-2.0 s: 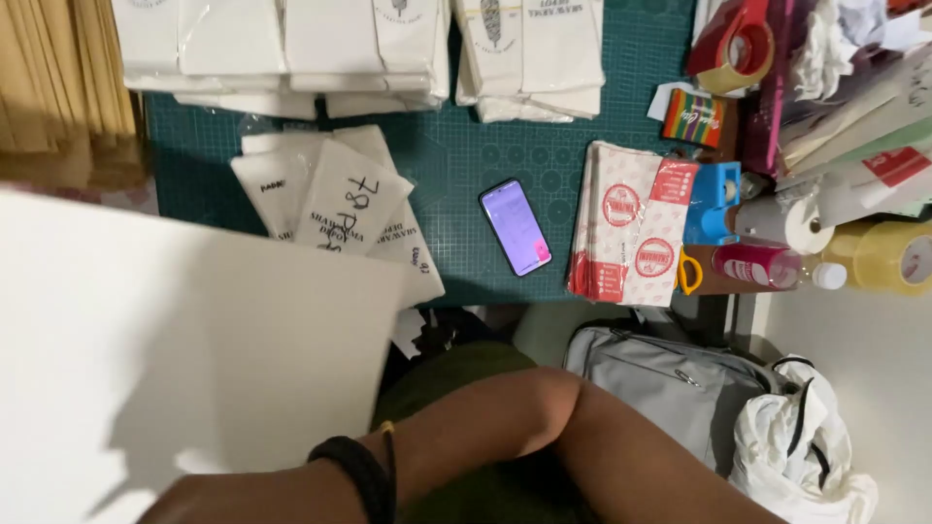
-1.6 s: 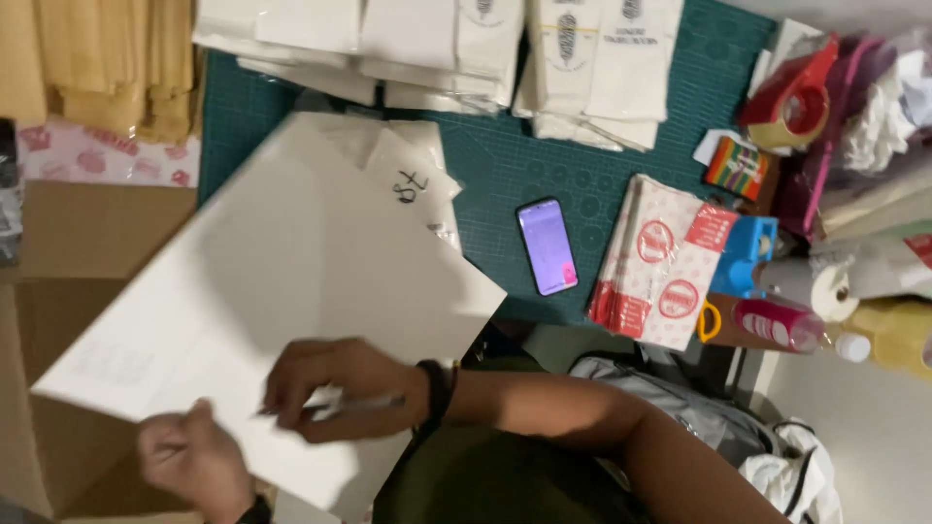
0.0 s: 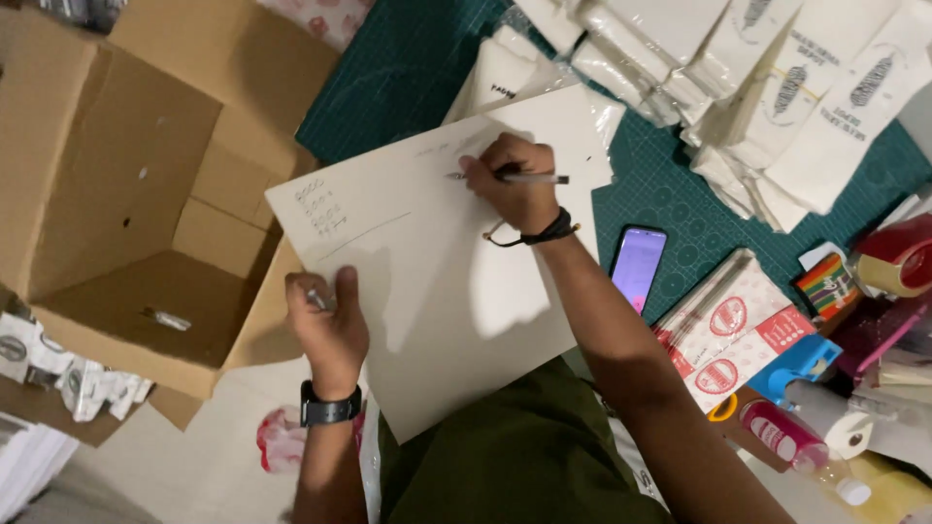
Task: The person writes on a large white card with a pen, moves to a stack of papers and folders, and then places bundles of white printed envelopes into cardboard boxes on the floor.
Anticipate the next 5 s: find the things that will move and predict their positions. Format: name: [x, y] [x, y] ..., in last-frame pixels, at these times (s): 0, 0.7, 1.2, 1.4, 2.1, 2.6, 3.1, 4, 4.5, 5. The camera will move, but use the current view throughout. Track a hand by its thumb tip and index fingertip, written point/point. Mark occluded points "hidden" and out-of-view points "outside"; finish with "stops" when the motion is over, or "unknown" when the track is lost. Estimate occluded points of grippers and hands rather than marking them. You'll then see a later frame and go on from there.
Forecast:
clear ballpoint pen: [510, 178] [485, 166] [490, 164] [491, 165] [490, 165] [494, 165] [513, 157] [505, 165] [518, 162] [515, 163]
right hand: [459, 159]/[486, 177] [436, 149]/[459, 167] [440, 151]/[467, 169] [440, 149]/[468, 167] [443, 146]/[468, 164] [448, 144]/[473, 163] [472, 130]/[491, 154] [466, 143]/[486, 165] [473, 138]/[494, 163] [473, 139]/[493, 162]

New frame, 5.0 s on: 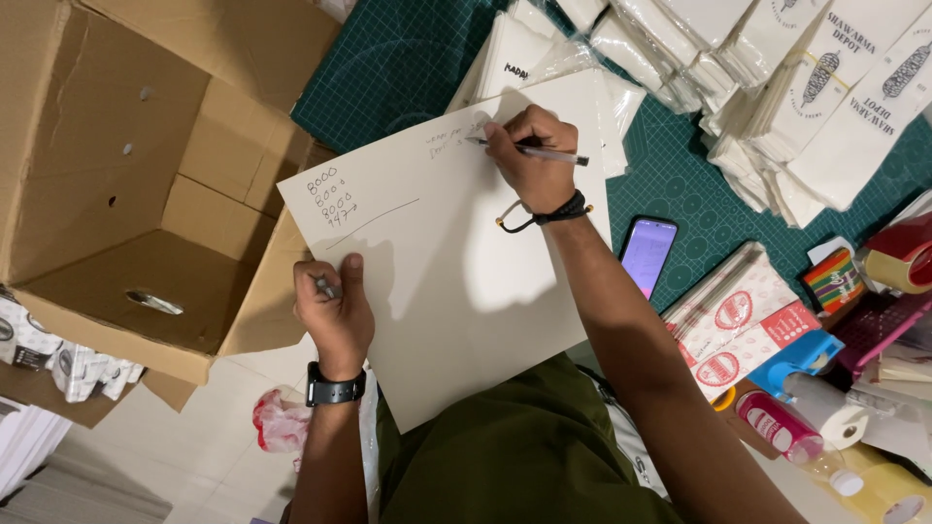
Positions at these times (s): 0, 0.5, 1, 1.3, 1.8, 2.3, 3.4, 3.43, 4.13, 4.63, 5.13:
large white card: [451, 247] [452, 248] [451, 249] [450, 249] [450, 250] [449, 251] [435, 239] [430, 238] outside [121, 310] [80, 243]
clear ballpoint pen: [530, 150] [526, 150] [522, 150] [526, 151] [525, 153] [529, 151] [662, 144] [673, 148] [746, 241] [406, 496] [246, 458]
left hand: [346, 255]/[333, 285] [346, 255]/[333, 285] [345, 255]/[333, 285] [345, 255]/[333, 286] [346, 255]/[333, 286] [346, 252]/[333, 282] [322, 278]/[303, 311] [314, 283]/[293, 318] outside [19, 426]/[32, 404] outside/[27, 401]
right hand: [487, 123]/[507, 149] [484, 123]/[505, 150] [482, 123]/[505, 150] [485, 123]/[508, 151] [482, 126]/[506, 154] [489, 122]/[510, 150] [640, 111]/[646, 131] [660, 115]/[666, 134] [766, 276]/[760, 235] [397, 512]/[388, 500] [214, 477]/[197, 453]

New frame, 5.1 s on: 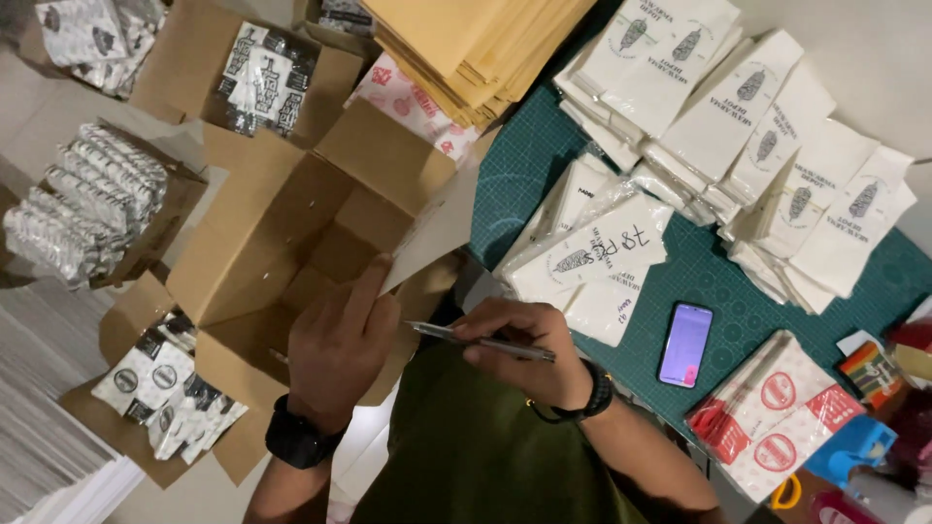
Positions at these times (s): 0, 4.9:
large white card: [430, 233] outside
left hand: [384, 280]/[383, 305] [605, 214]/[626, 210]
right hand: [463, 352]/[459, 335] [714, 476]/[743, 484]

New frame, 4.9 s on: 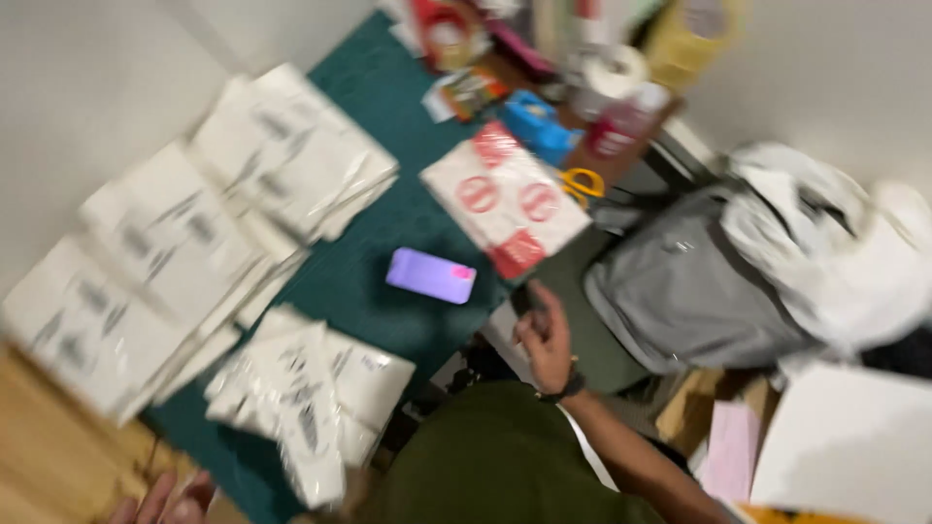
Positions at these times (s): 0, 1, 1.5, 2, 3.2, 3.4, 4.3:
clear ballpoint pen: hidden [365, 228] [360, 255] [360, 255] hidden hidden hidden
plastic-wrapped envelope bundle marked 78 pcs: [309, 400] [270, 399] [272, 407] [293, 399] stops
white printed envelope bundle with yellow band: [296, 150] [296, 150] [296, 150] [296, 150] [288, 141] [292, 131] [333, 301]
left hand: [181, 511]/[173, 497] [317, 424]/[256, 421] [271, 424]/[222, 455] [276, 418]/[264, 427] outside outside [286, 466]/[249, 405]
right hand: [519, 322]/[535, 285] [376, 252]/[372, 229] [266, 365]/[291, 329] [294, 353]/[323, 314] [303, 162]/[301, 166] [316, 152]/[310, 153] [436, 310]/[407, 283]

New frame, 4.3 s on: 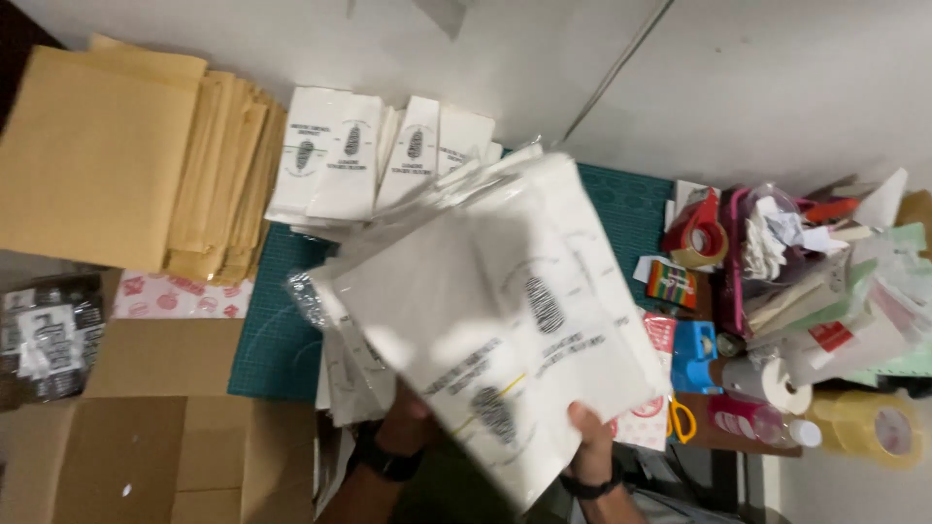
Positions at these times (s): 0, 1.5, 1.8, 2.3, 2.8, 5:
white printed envelope bundle with yellow band: [502, 320] outside outside outside outside [190, 506]
white printed envelope bundle: [437, 143] [437, 143] [437, 143] [437, 143] hidden [425, 183]
left hand: [414, 399]/[400, 323] outside outside outside outside unknown
right hand: [575, 409]/[556, 364] outside outside [150, 499]/[160, 503] [168, 523]/[195, 484] [432, 176]/[446, 193]

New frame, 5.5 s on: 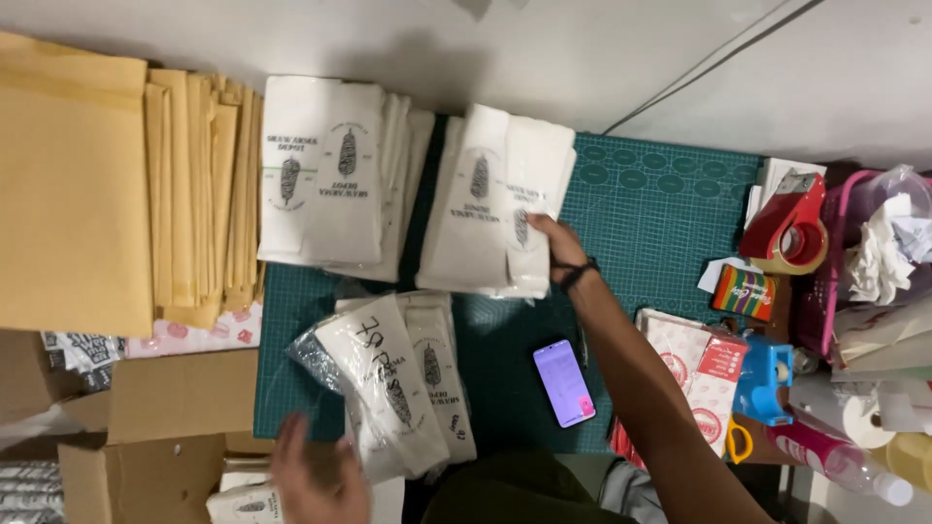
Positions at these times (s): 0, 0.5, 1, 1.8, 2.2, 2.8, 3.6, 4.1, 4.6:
white printed envelope bundle: [498, 201] [531, 218] [614, 240] outside [286, 510] [216, 457] [224, 429] stops
white printed envelope bundle with green band: [332, 175] [332, 175] [332, 175] [332, 175] [332, 175] [332, 175] [332, 175] [332, 175] [337, 117]
left hand: [351, 439]/[299, 414] [503, 212]/[463, 199] [601, 316]/[542, 229] outside outside outside outside [218, 355]/[196, 339] [314, 100]/[303, 114]
right hand: [528, 221]/[520, 216] [554, 214]/[537, 222] [604, 299]/[585, 287] outside [298, 466]/[304, 448] [180, 479]/[188, 442] [303, 396]/[285, 380] [419, 161]/[454, 162] [334, 85]/[376, 111]

